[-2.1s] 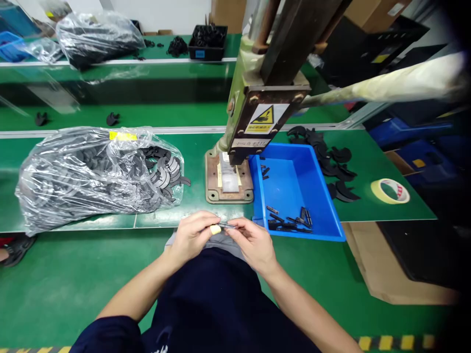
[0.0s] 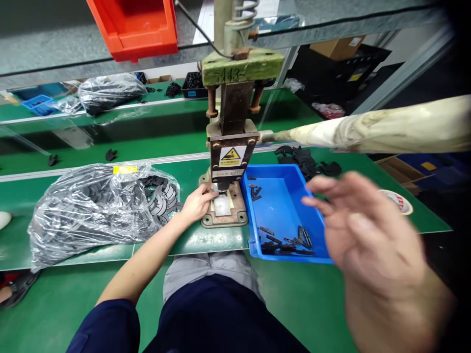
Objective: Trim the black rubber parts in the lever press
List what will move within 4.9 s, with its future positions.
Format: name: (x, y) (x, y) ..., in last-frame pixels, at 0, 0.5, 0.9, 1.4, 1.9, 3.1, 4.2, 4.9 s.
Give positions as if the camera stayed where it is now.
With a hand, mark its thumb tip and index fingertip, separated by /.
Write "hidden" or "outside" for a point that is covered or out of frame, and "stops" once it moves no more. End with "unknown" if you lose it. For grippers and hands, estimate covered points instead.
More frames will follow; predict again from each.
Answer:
tape-wrapped press lever: (375, 130) (310, 175) (284, 194) (284, 204) (284, 200) (285, 197) stops
black curved rubber piece: hidden hidden hidden hidden (180, 195) (209, 199) stops
black curved rubber piece: hidden hidden hidden hidden hidden hidden (181, 206) (188, 214)
left hand: (208, 198)/(218, 195) (209, 200)/(219, 197) (182, 207)/(187, 201) (156, 208)/(157, 206) (183, 193)/(178, 189) (212, 196)/(210, 193) (176, 214)/(183, 206) (183, 212)/(189, 214)

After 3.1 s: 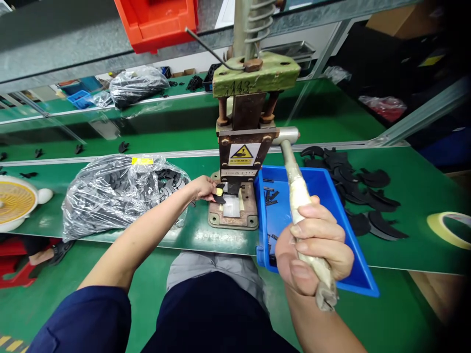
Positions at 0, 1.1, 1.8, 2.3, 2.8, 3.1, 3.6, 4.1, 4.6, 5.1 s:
tape-wrapped press lever: (302, 206) (298, 205) (299, 205) (300, 205) (300, 205) (302, 206) (301, 204) (300, 203) (298, 201) (362, 208)
black curved rubber piece: hidden (190, 201) (195, 210) (197, 210) (206, 195) (223, 198) (224, 199) (225, 199) (223, 197) (212, 200)
left hand: (221, 194)/(220, 191) (184, 208)/(192, 202) (190, 208)/(197, 211) (193, 212)/(192, 205) (210, 200)/(203, 196) (228, 194)/(219, 188) (223, 195)/(219, 190) (226, 194)/(225, 191) (219, 196)/(217, 193) (217, 199)/(210, 196)
right hand: (297, 258)/(300, 253) (289, 257)/(296, 253) (286, 256)/(296, 252) (288, 255)/(296, 253) (285, 254)/(298, 250) (283, 253)/(296, 251) (284, 253)/(298, 253) (282, 251)/(298, 252) (287, 254)/(297, 255) (308, 227)/(395, 201)

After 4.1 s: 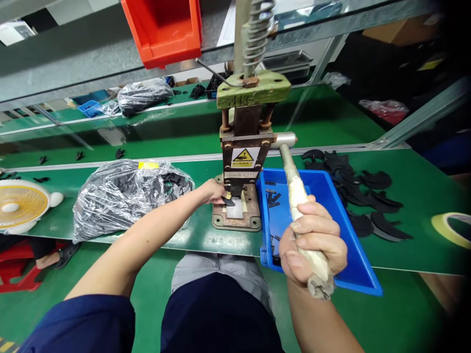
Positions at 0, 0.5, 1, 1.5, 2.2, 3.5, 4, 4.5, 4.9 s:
tape-wrapped press lever: (299, 201) (297, 195) (358, 194) (417, 127) stops
black curved rubber piece: hidden hidden (215, 197) (208, 214) (211, 251) (175, 151) (164, 150) (151, 149) (151, 149)
black curved rubber piece: (228, 200) (226, 198) (216, 201) (210, 218) hidden hidden hidden hidden hidden
small black strip: hidden hidden hidden hidden hidden hidden hidden (253, 228) (231, 257)
left hand: (229, 195)/(228, 192) (222, 197)/(220, 194) (220, 200)/(213, 197) (207, 221)/(207, 216) (206, 246)/(212, 249) (179, 157)/(176, 156) unknown
right hand: (282, 245)/(297, 246) (286, 247)/(296, 248) (302, 218)/(368, 191) (221, 216)/(222, 223) (208, 254)/(217, 256) unknown

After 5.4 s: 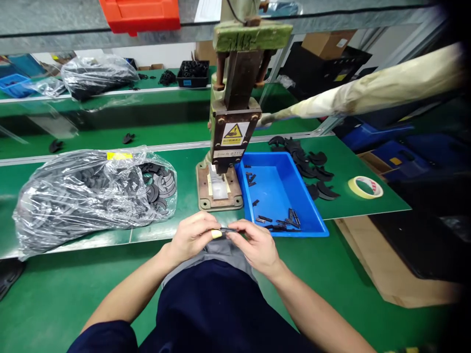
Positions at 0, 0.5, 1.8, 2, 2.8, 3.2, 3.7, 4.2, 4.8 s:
tape-wrapped press lever: (364, 94) (364, 94) (364, 94) (364, 94) (364, 94) (364, 94) (364, 94) (288, 179) (283, 177)
small black strip: (228, 230) (224, 225) (212, 218) (211, 219) (217, 230) (214, 178) (218, 176) (215, 179) hidden
left hand: (218, 232)/(223, 230) (217, 228)/(219, 224) (201, 218)/(204, 216) (199, 218)/(203, 218) (210, 232)/(219, 229) (209, 179)/(211, 181) (206, 184)/(217, 180) (205, 186)/(217, 182) (169, 196)/(174, 195)
right hand: (229, 234)/(228, 228) (226, 228)/(225, 228) (213, 223)/(214, 220) (213, 224)/(215, 220) (218, 222)/(218, 227) (248, 220)/(242, 231) (321, 172)/(325, 150) (289, 212)/(291, 216) (283, 213)/(286, 223)

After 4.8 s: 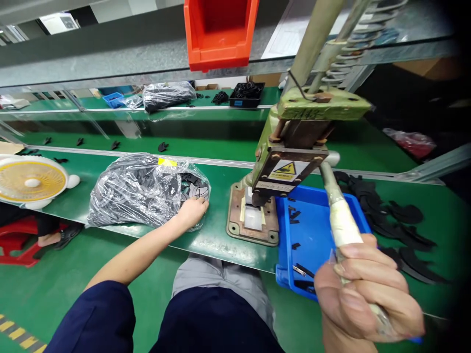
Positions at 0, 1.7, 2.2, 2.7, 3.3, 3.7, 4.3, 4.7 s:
tape-wrapped press lever: (346, 230) (331, 233) (336, 229) (345, 227) (347, 228) (348, 232) (345, 232) (342, 233)
black curved rubber piece: (202, 196) (241, 206) (241, 202) (241, 204) (241, 204) (241, 204) (241, 204) hidden
black curved rubber piece: hidden hidden hidden hidden (196, 203) (204, 220) (212, 210) (248, 207)
left hand: (200, 208)/(205, 208) (243, 203)/(243, 196) (239, 195)/(235, 191) (197, 197)/(198, 191) (195, 205)/(201, 200) (201, 224)/(209, 225) (210, 218)/(209, 213) (259, 204)/(246, 200)
right hand: (345, 285)/(346, 298) (352, 288)/(351, 296) (336, 280)/(350, 297) (338, 279)/(348, 300) (340, 281)/(351, 299) (339, 280)/(353, 299) (338, 280)/(352, 299) (334, 279)/(350, 296)

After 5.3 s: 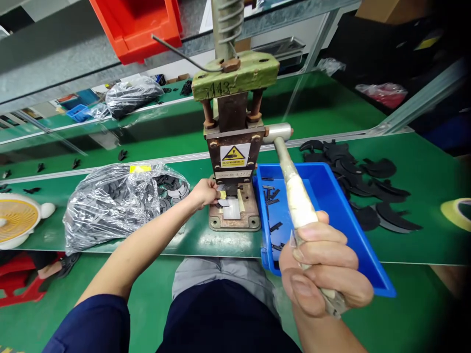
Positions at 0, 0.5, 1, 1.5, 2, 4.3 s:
tape-wrapped press lever: (302, 209) (301, 208) (301, 208) (398, 199) outside outside
black curved rubber piece: hidden hidden hidden (211, 200) (189, 233) (121, 162)
black curved rubber piece: (222, 201) (224, 201) (221, 201) (216, 203) (206, 228) hidden
left hand: (222, 197)/(217, 191) (226, 198)/(224, 192) (225, 195)/(220, 192) (221, 200)/(215, 193) (204, 229)/(209, 222) (180, 197)/(182, 192)

